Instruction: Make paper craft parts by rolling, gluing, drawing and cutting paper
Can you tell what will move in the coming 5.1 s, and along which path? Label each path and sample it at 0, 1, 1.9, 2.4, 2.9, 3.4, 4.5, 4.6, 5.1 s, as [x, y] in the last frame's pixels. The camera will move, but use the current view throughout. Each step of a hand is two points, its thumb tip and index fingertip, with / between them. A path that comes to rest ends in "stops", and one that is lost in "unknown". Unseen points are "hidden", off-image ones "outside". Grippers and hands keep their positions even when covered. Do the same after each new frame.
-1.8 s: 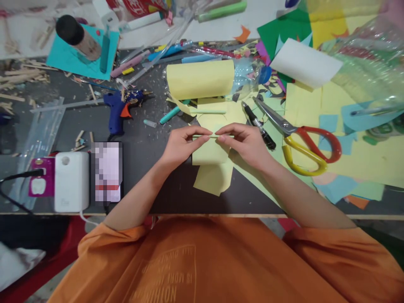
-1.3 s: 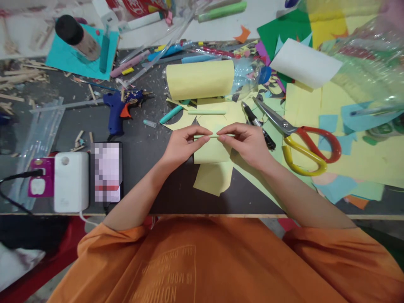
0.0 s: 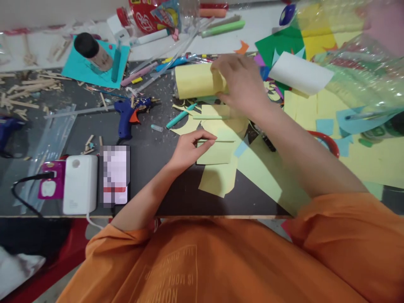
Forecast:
plastic bottle wrapped in yellow paper: [218, 79] [223, 72] stops
right hand: [220, 95]/[209, 72] [217, 140]/[220, 146] [216, 141]/[222, 145] [218, 139]/[223, 142] [219, 138]/[227, 148] [218, 140]/[223, 147] [218, 142]/[221, 150] [218, 142]/[221, 149] [218, 141]/[225, 149]

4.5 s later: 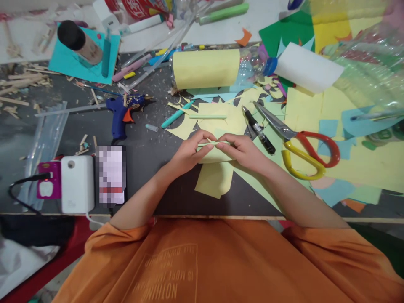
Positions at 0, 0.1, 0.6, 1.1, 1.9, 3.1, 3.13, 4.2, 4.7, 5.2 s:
light green paper rolled into a tube: [215, 150] [215, 150] [215, 148] [213, 147] [213, 146] [212, 147] [212, 147] [219, 141] [221, 139] [227, 132]
blue hot glue gun with orange trigger: [122, 109] [122, 109] [122, 109] [122, 109] [122, 109] [122, 109] [122, 109] [122, 109] [123, 107] [163, 116]
left hand: [214, 145]/[214, 143] [213, 143]/[214, 142] [212, 143]/[215, 145] [213, 140]/[210, 143] [210, 143]/[211, 143] [218, 144]/[201, 143] [219, 144]/[201, 143] [101, 97]/[108, 98] [139, 121]/[120, 116] [172, 138]/[157, 118]
right hand: [214, 145]/[218, 152] [214, 144]/[217, 151] [214, 144]/[222, 151] [214, 144]/[221, 149] [215, 144]/[219, 147] [213, 152]/[217, 156] [213, 153]/[218, 156] [217, 146]/[225, 149] [219, 141]/[227, 144] [225, 133]/[233, 140]

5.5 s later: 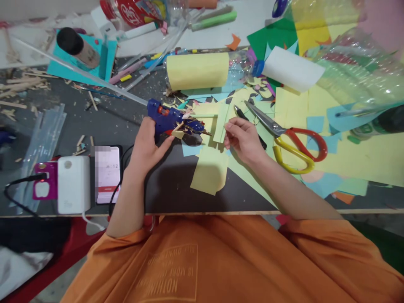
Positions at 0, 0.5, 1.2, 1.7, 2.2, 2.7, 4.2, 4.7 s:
light green paper rolled into a tube: [222, 125] [221, 125] [219, 125] [214, 132] [211, 138] [207, 142] [212, 136] [209, 140]
blue hot glue gun with orange trigger: [168, 120] [173, 127] [175, 127] [173, 125] [166, 121] [156, 116] [165, 119] [159, 117]
left hand: [172, 138]/[161, 121] [172, 141]/[165, 125] [173, 141]/[167, 130] [171, 141]/[163, 129] [164, 138]/[158, 127] [160, 134]/[151, 123] [165, 137]/[157, 123] [163, 135]/[154, 124]
right hand: [220, 125]/[227, 131] [219, 126]/[227, 131] [218, 128]/[226, 134] [214, 133]/[221, 138] [206, 145]/[216, 145] [204, 150]/[214, 150] [213, 138]/[219, 143] [206, 147]/[217, 147]

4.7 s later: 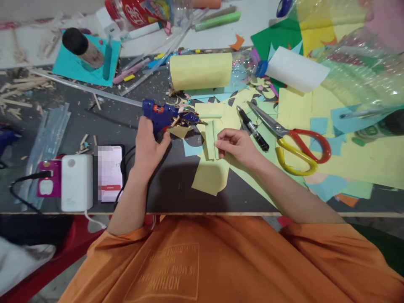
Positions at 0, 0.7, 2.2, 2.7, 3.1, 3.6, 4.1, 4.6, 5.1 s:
light green paper rolled into a tube: [211, 140] [211, 139] [206, 142] [205, 144] [203, 143] [204, 143] [206, 144] [219, 129] [214, 137]
blue hot glue gun with orange trigger: [162, 116] [121, 106] [133, 110] stops
left hand: [165, 135]/[157, 124] [143, 123]/[117, 111] [219, 140]/[203, 125] [212, 140]/[199, 123] [210, 140]/[198, 122] [210, 140]/[195, 122] [213, 143]/[195, 121] [215, 148]/[206, 147] [201, 143]/[197, 143]
right hand: [208, 147]/[219, 147] [210, 146]/[219, 145] [208, 147]/[217, 152] [205, 149]/[212, 152] [208, 151]/[209, 153] [206, 152]/[212, 154] [202, 155]/[212, 155] [212, 140]/[219, 142] [213, 139]/[218, 137]

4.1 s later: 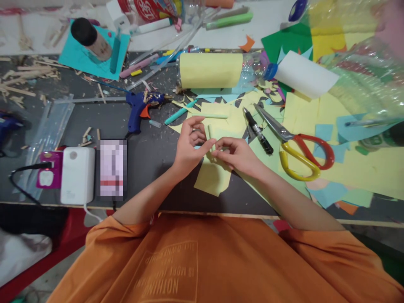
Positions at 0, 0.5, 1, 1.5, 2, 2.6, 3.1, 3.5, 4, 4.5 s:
light green paper rolled into a tube: [211, 143] [225, 129] [219, 136] [217, 138] [216, 140] [214, 141] [213, 143] [214, 140] stops
left hand: [218, 143]/[202, 119] [220, 148]/[211, 147] [206, 142]/[202, 142] [218, 141]/[214, 140] [214, 143]/[214, 142] [212, 143]/[212, 143] [212, 144]/[213, 146] [211, 143]/[213, 143] [217, 141]/[216, 136] [217, 142]/[217, 139]
right hand: [206, 154]/[216, 155] [219, 140]/[225, 142] [219, 139]/[224, 137] [217, 142]/[221, 143] [216, 143]/[221, 146] [217, 145]/[221, 142] [214, 145]/[219, 146] [216, 144]/[217, 141] [224, 141]/[226, 140] [225, 138]/[225, 140]

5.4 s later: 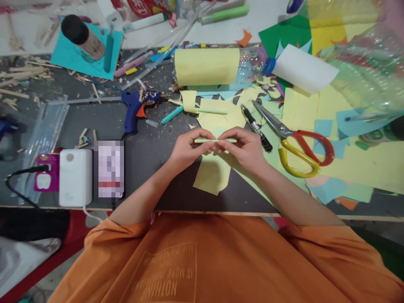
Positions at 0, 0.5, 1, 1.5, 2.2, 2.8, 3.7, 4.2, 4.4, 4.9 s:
light green paper rolled into a tube: [215, 141] [214, 139] [216, 134] [214, 130] [191, 102] [198, 109] [226, 183] [209, 130] [200, 117] [195, 108]
jagged pale yellow paper offcut: [214, 120] [214, 120] [214, 120] [214, 120] [213, 124] [209, 130] [210, 126] [247, 104] [226, 123] [223, 120]
pale yellow paper strip with rounded edge: [212, 172] [212, 172] [212, 172] [212, 172] [208, 173] [205, 176] [206, 182] stops
left hand: [219, 144]/[214, 143] [217, 139]/[210, 141] [213, 137]/[207, 136] [208, 131]/[202, 132] [175, 112]/[168, 115] [183, 118]/[177, 118] [218, 174]/[219, 177] [200, 129]/[193, 131] [185, 116]/[182, 120] [178, 110]/[179, 113]
right hand: [216, 143]/[219, 145] [217, 143]/[219, 143] [221, 137]/[226, 136] [225, 131]/[228, 131] [207, 152]/[201, 146] [215, 139]/[207, 130] [213, 135]/[212, 125] [253, 112]/[241, 113] [231, 125]/[231, 134] [233, 119]/[225, 133]

